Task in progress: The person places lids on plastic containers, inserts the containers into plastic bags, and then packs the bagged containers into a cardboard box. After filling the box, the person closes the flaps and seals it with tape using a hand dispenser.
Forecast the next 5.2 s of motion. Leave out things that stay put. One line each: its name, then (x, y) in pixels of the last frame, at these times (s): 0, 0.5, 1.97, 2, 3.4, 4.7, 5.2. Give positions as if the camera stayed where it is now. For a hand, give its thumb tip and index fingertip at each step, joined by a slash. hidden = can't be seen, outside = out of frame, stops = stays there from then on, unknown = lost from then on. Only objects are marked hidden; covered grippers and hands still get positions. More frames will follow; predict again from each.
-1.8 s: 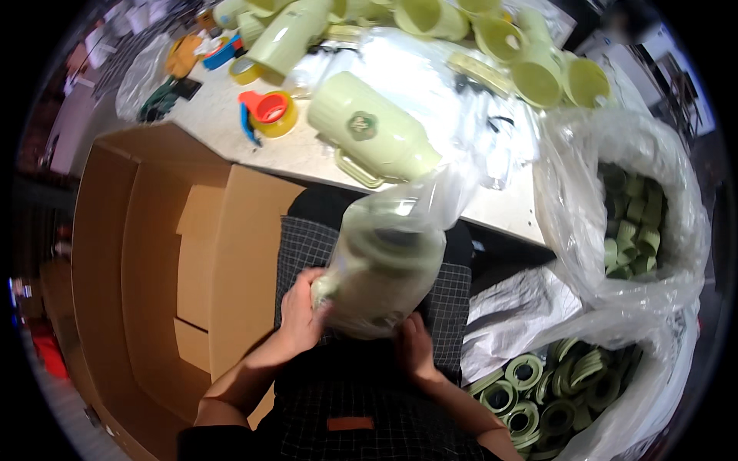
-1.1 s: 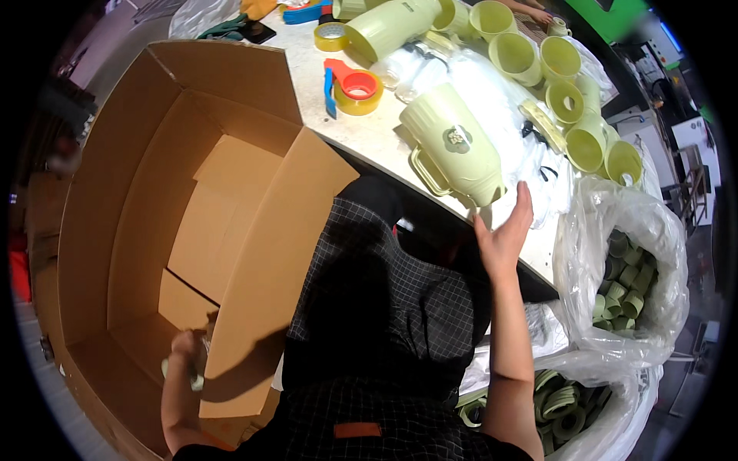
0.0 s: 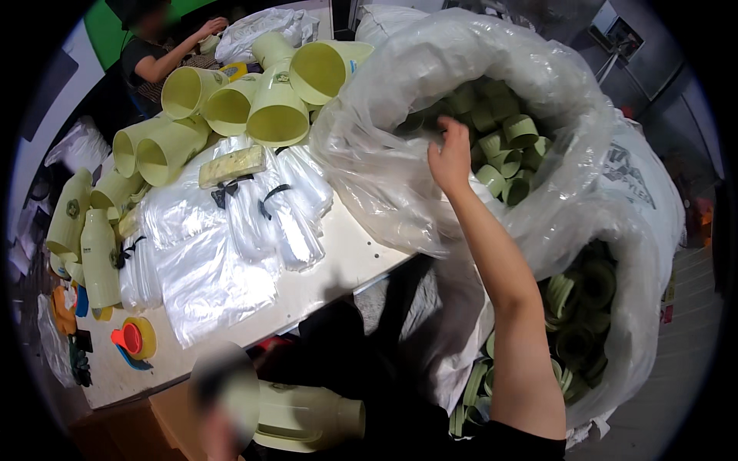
pale green thermos jug: (297, 417) (289, 340) (316, 399) (316, 401) (316, 430) (307, 408) outside
green cup-shaped lid: hidden (407, 220) (310, 458) (308, 459) (277, 460) hidden hidden
green ring-shaped base lid: hidden hidden (572, 295) (569, 298) (336, 404) (312, 368) outside
clear plastic bag: hidden hidden hidden hidden (206, 298) (302, 385) outside
left hand: (225, 407)/(235, 391) (235, 385)/(239, 366) (297, 437)/(267, 407) (295, 437)/(271, 409) (229, 315)/(224, 314) (290, 432)/(262, 416) outside
right hand: (434, 142)/(442, 127) (411, 238)/(442, 196) (565, 298)/(581, 289) (560, 299)/(573, 288) (313, 391)/(293, 367) (358, 414)/(360, 410) outside

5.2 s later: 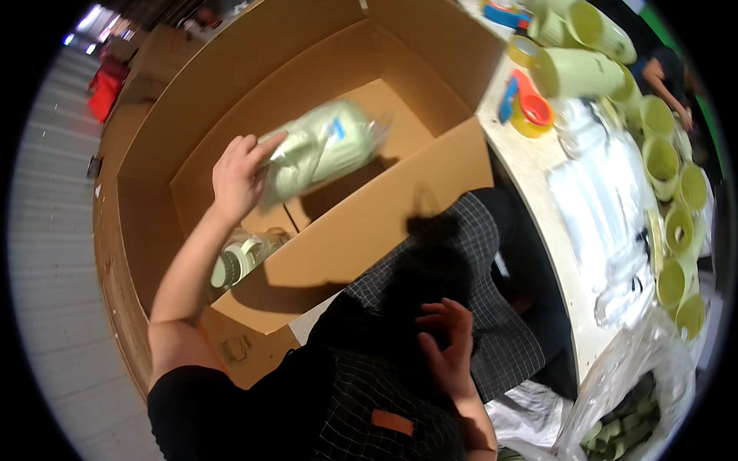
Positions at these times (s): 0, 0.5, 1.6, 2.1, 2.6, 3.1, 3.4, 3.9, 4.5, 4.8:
pale green thermos jug: (317, 150) (233, 238) hidden hidden hidden hidden hidden hidden hidden (284, 248)
pale green thermos jug: hidden hidden (660, 292) (488, 338) (537, 306) (517, 325) (551, 313) (507, 318) (489, 333) (487, 350)
pale green thermos jug: hidden hidden (609, 162) (606, 221) stops
pale green thermos jug: hidden hidden (633, 127) (620, 167) stops
green cup-shaped lid: hidden hidden hidden hidden (616, 439) (565, 400) (548, 395) (512, 378) (462, 351) (462, 347)
green ring-shaped base lid: hidden hidden hidden hidden hidden hidden hidden outside (546, 425) (531, 373)
clear plastic bag: (329, 145) (239, 236) hidden hidden hidden hidden hidden hidden hidden (290, 245)
left hand: (264, 167)/(282, 142) (252, 229)/(261, 213) (565, 123)/(569, 99) (515, 317)/(534, 305) (566, 259)/(564, 269) (521, 262)/(522, 274) (568, 283)/(573, 277) (522, 343)/(569, 304) (495, 329)/(508, 319) (487, 333)/(499, 324)
right hand: (421, 339)/(445, 302) (518, 314)/(529, 300) (657, 325)/(664, 330) (562, 347)/(572, 349) (616, 440)/(615, 441) (555, 415)/(590, 392) (550, 386)/(553, 366) outside (544, 438)/(558, 432) (516, 404)/(547, 379)

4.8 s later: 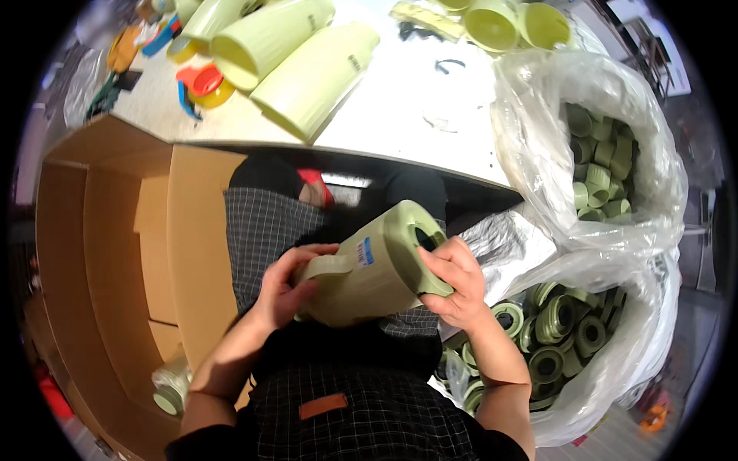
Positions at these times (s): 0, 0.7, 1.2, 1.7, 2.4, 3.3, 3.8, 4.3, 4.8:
pale green thermos jug: (363, 274) (395, 269) (368, 273) (367, 270) (363, 258) (366, 257) (366, 257) (334, 250) (126, 341)
pale green thermos jug: (316, 81) (316, 81) (314, 76) (350, 32) (367, 29) (380, 11) stops
green cup-shaped lid: (304, 310) (300, 307) (296, 305) hidden hidden hidden hidden hidden (122, 364)
green ring-shaped base lid: (417, 248) (439, 249) (430, 261) (418, 259) (411, 245) (414, 238) (414, 238) (375, 210) hidden
clear plastic bag: hidden hidden hidden hidden hidden (375, 81) (420, 156) (348, 225) (126, 338)
left hand: (318, 280)/(324, 259) (333, 292)/(340, 266) (293, 142)/(288, 132) (348, 95)/(340, 81) (377, 41)/(365, 39) (386, 114)/(390, 124) (371, 163)/(367, 169) (294, 302)/(275, 261) (128, 333)/(126, 318)
right hand: (414, 300)/(417, 248) (473, 210)/(472, 148) (430, 247)/(420, 199) (416, 236)/(410, 193) (405, 215)/(396, 187) (393, 154)/(402, 147) (478, 182)/(481, 180) (345, 310)/(347, 278) (291, 288)/(271, 274)

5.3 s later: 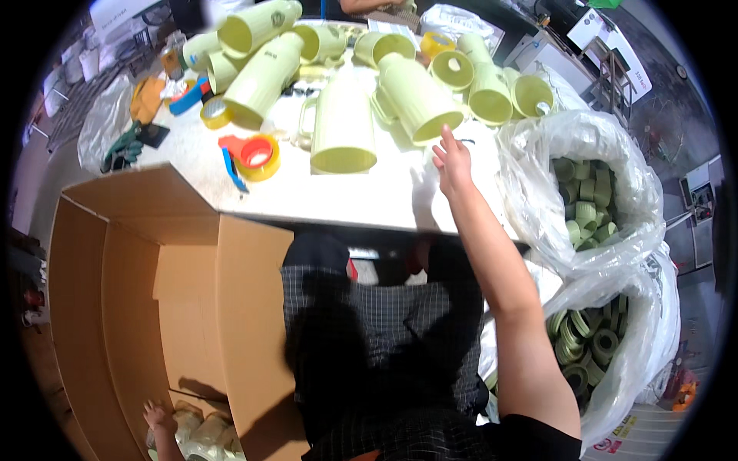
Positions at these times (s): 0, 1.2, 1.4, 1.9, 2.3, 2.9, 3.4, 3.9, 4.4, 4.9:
pale green thermos jug: (417, 99) (432, 258) (435, 271) (426, 290) (441, 306) (430, 309) (444, 332) (449, 326) (436, 328) (445, 311)
green cup-shaped lid: hidden (581, 231) (501, 266) (488, 315) hidden hidden hidden hidden hidden (397, 336)
green ring-shaped base lid: hidden hidden hidden hidden hidden (503, 398) (469, 298) (483, 299) (474, 307) (469, 303)
left hand: (172, 420)/(159, 402) (382, 254)/(386, 249) (384, 259)/(390, 255) (436, 349)/(426, 299) (407, 298)/(412, 274) (387, 310)/(394, 287) (413, 333)/(414, 312) (427, 352)/(420, 322) (396, 335)/(389, 307) (402, 187)/(398, 184)
right hand: (446, 130)/(448, 137) (585, 231)/(590, 233) (531, 255)/(506, 239) (477, 287)/(447, 283) (503, 340)/(522, 321) (506, 385)/(514, 382) (479, 340)/(476, 295) (486, 321)/(479, 289) (477, 328)/(472, 293) (479, 303)/(470, 276)

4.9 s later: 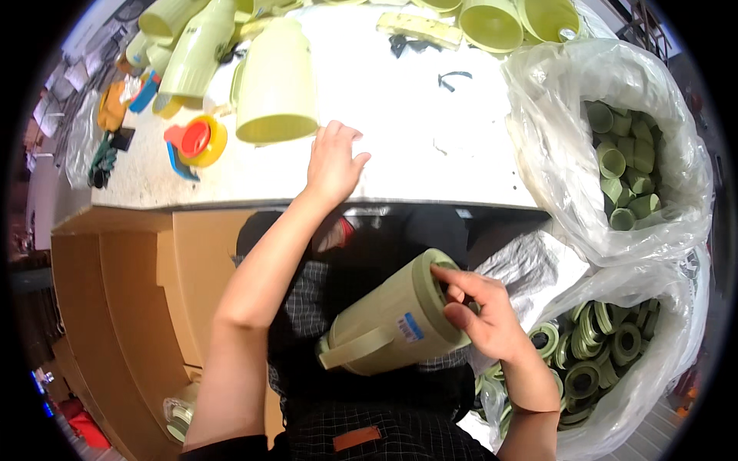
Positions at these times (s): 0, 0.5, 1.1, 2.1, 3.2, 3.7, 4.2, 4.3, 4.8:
pale green thermos jug: (390, 319) (407, 294) (393, 308) (236, 367) hidden hidden hidden hidden hidden
pale green thermos jug: (549, 17) (549, 17) (549, 17) (549, 17) (597, 25) (376, 295) (379, 238) (404, 263) (388, 286)
green cup-shaped lid: (326, 345) (331, 350) (337, 357) (233, 385) hidden hidden hidden hidden hidden
green cup-shaped lid: hidden hidden hidden hidden hidden hidden (540, 235) (486, 269) (478, 319)
green ring-shaped base lid: (443, 298) (435, 276) (429, 267) hidden hidden hidden hidden hidden hidden
clear plastic bag: (352, 115) (416, 163) (411, 273) (237, 363) hidden hidden hidden hidden hidden
left hand: (360, 144)/(355, 142) (407, 158)/(419, 166) (373, 295)/(363, 254) (211, 362)/(210, 361) (330, 204)/(326, 178) (330, 277)/(336, 253) (295, 235)/(312, 224) (311, 245)/(332, 232) (275, 326)/(289, 291)
right hand: (445, 309)/(438, 270) (449, 201)/(452, 187) (446, 316)/(451, 311) (379, 336)/(378, 327) (623, 87)/(625, 85) (590, 163)/(612, 160) (567, 231)/(546, 209) (530, 260)/(501, 227) (477, 290)/(461, 269)

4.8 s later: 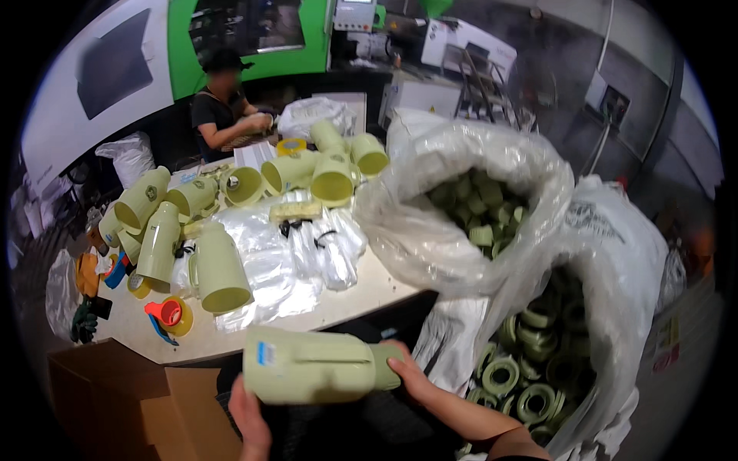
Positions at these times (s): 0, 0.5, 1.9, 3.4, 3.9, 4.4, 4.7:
pale green thermos jug: (314, 366) (327, 384) (346, 407) (347, 400) (336, 392) stops
green cup-shaped lid: (386, 365) (341, 439) hidden hidden hidden hidden (308, 441)
green ring-shaped base lid: hidden (514, 319) (360, 352) (361, 366) (346, 346) stops
clear plastic bag: hidden hidden hidden hidden (273, 279) (330, 320) (320, 326)
left hand: (253, 399)/(256, 381) (298, 359)/(301, 341) (316, 416)/(318, 395) (322, 410)/(323, 404) (270, 287)/(279, 294) (294, 329)/(290, 331) (295, 328)/(301, 333)
right hand: (385, 355)/(372, 351) (506, 334)/(517, 315) (375, 389)/(367, 354) (362, 355)/(351, 340) (343, 329)/(338, 320) (385, 308)/(387, 306) (367, 327)/(379, 305)

